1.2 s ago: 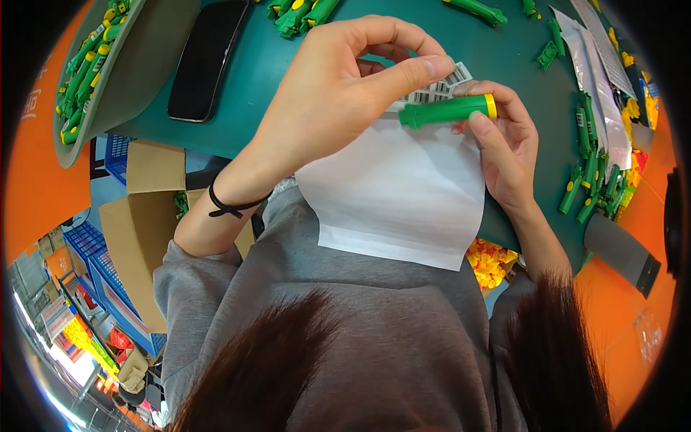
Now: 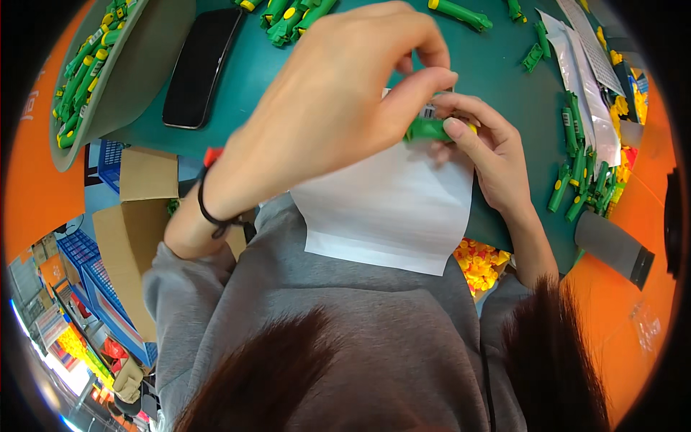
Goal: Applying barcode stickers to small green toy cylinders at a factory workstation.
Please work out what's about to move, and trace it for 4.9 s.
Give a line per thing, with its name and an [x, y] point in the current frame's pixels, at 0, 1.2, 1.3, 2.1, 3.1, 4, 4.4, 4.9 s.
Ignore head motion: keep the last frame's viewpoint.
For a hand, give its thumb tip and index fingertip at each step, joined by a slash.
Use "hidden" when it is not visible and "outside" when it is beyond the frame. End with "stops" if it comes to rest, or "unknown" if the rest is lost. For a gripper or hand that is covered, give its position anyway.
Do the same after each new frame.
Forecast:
green toy cylinder with yellow cap: [436, 130] [447, 100] [447, 100] [450, 100] hidden hidden hidden hidden
green toy cylinder with yellow cap: [461, 13] [461, 13] [461, 13] [461, 13] [461, 13] [464, 15] [457, 107] [459, 153]
white barcode sticker sheet: [387, 194] [387, 194] [387, 194] [387, 194] [393, 176] [380, 172] stops
small barcode sticker: [430, 109] [470, 124] [470, 124] [472, 120] hidden hidden hidden hidden
small barcode sticker: hidden hidden hidden hidden hidden [455, 100] [461, 72] [477, 17]
left hand: [431, 93]/[433, 71] [450, 122]/[445, 110] [451, 121]/[445, 110] [436, 99]/[418, 56] [355, 64]/[382, 30] [436, 100]/[434, 89] [436, 75]/[441, 53] [451, 135]/[448, 16]
right hand: [445, 125]/[432, 102] [446, 136]/[469, 106] [446, 137]/[470, 107] [456, 135]/[478, 111] [471, 119]/[470, 105] [486, 40]/[484, 16] [465, 130]/[474, 76] [471, 125]/[433, 83]

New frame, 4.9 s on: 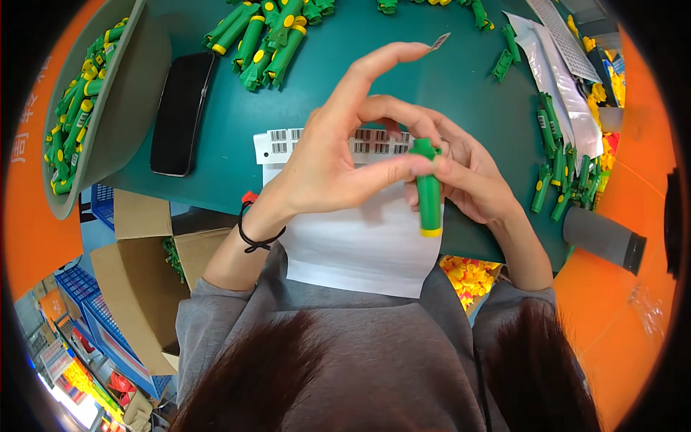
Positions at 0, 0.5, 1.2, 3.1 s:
green toy cylinder with yellow cap: [428, 188] [404, 135] [402, 157] hidden
white barcode sticker sheet: [356, 218] [356, 218] [356, 218] [350, 202]
small barcode sticker: [439, 42] [418, 100] [425, 150] hidden
left hand: [423, 166]/[410, 45] [384, 107]/[383, 86] [414, 145]/[407, 137] [385, 132]/[388, 118]
right hand: [441, 155]/[404, 110] [435, 149]/[436, 112] [428, 166]/[431, 129] [437, 134]/[428, 131]

